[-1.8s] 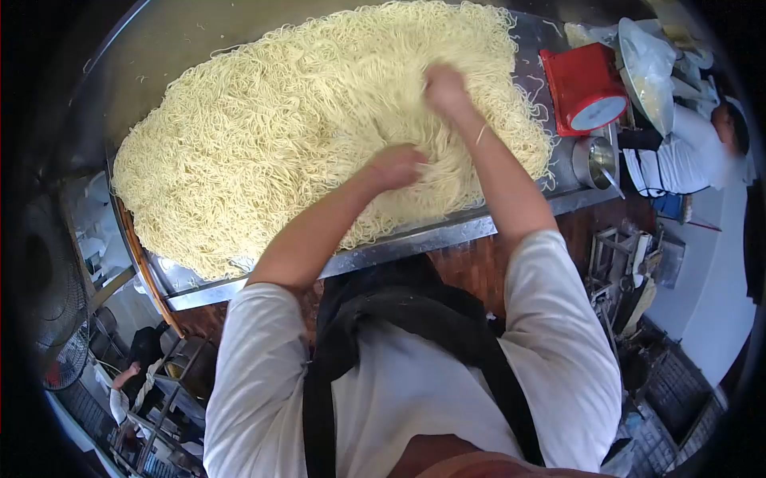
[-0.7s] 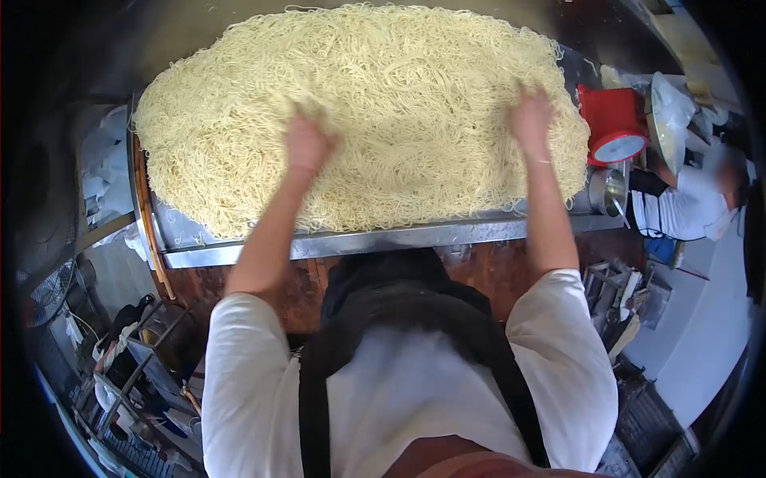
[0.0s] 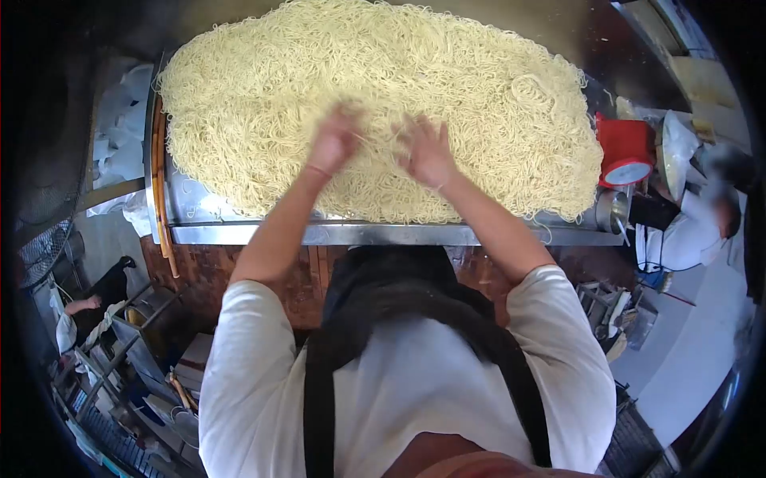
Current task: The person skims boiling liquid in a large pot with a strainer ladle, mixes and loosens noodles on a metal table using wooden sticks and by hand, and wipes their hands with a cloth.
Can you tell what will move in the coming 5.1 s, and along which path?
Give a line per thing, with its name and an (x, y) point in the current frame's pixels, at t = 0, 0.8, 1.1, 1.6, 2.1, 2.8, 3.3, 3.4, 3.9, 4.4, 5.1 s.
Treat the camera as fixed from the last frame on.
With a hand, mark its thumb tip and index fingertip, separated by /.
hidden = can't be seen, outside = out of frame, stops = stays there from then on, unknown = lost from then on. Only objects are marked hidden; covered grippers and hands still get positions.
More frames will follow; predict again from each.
pile of yellow noodles: (381, 115) (390, 115) (369, 108) (330, 110) (315, 101) (312, 95) (256, 82) (259, 88) (281, 80) (332, 96) (327, 107)
left hand: (356, 134)/(362, 111) (332, 79)/(323, 78) (375, 99)/(373, 90) (279, 74)/(276, 64) (254, 48)/(253, 39) (230, 66)/(234, 55) (178, 21)/(168, 5) (184, 42)/(171, 21) (199, 107)/(201, 87) (249, 133)/(234, 113) (286, 83)/(272, 72)
right hand: (442, 124)/(454, 100) (404, 114)/(395, 92) (511, 58)/(510, 44) (343, 90)/(339, 76) (409, 41)/(409, 16) (380, 50)/(384, 23) outside outside (226, 104)/(231, 93) (293, 139)/(292, 119) (299, 87)/(297, 64)

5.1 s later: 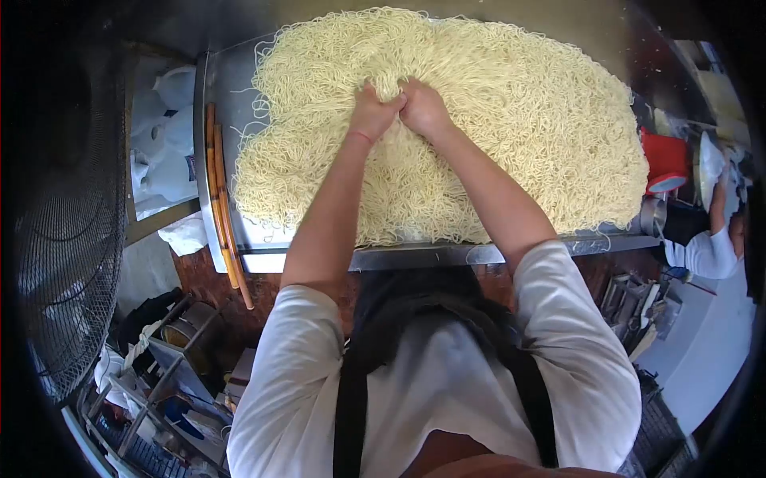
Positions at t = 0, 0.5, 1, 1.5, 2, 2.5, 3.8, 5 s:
pile of yellow noodles: (440, 129) (443, 138) (465, 138) (459, 133) (456, 130) (508, 141) (567, 125) (567, 125)
left hand: (402, 101)/(372, 84) (313, 125)/(297, 99) (390, 86)/(364, 42) (417, 130)/(407, 106) (424, 211)/(418, 184) (456, 233)/(432, 209) (608, 222)/(604, 192) (673, 255)/(679, 246)
right hand: (408, 105)/(403, 78) (454, 119)/(458, 68) (462, 124)/(482, 42) (442, 148)/(447, 123) (459, 215)/(460, 184) (562, 241)/(567, 220) (598, 234)/(597, 222) (623, 344)/(623, 341)

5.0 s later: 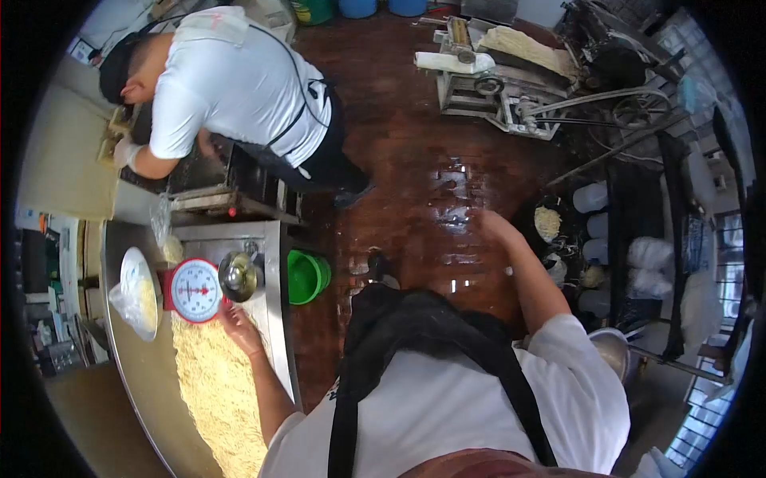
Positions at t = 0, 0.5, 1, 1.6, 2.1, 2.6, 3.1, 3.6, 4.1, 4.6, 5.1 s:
left hand: (236, 309)/(221, 302) (369, 115)/(368, 107) (390, 32)/(390, 33) outside (328, 16)/(329, 18) outside outside outside outside (578, 5)/(579, 8) (625, 43)/(626, 46)
right hand: (470, 229)/(470, 217) (512, 242)/(512, 250) (486, 108)/(490, 108) (427, 20)/(430, 21) outside outside outside outside outside outside (607, 3)/(613, 4)

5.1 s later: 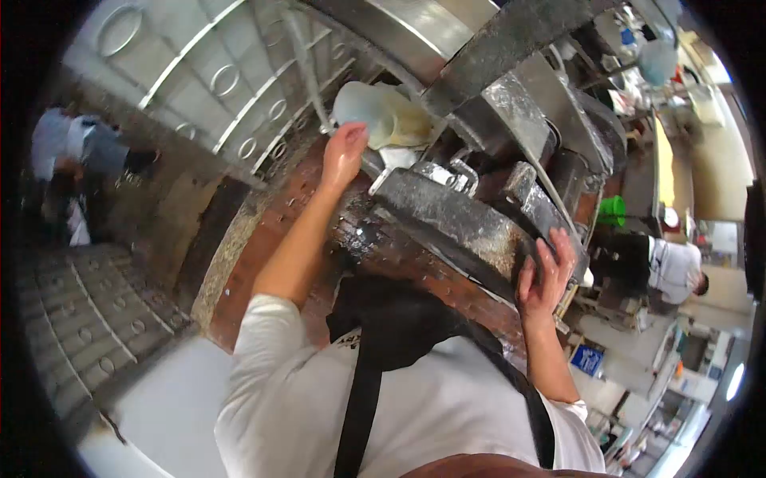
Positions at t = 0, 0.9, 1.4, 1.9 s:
white cloth: (399, 157) (396, 134) (399, 131) (343, 103)
left hand: (365, 137)/(363, 129) (419, 63)/(420, 64) (394, 39)/(403, 38) (292, 80)/(320, 66)

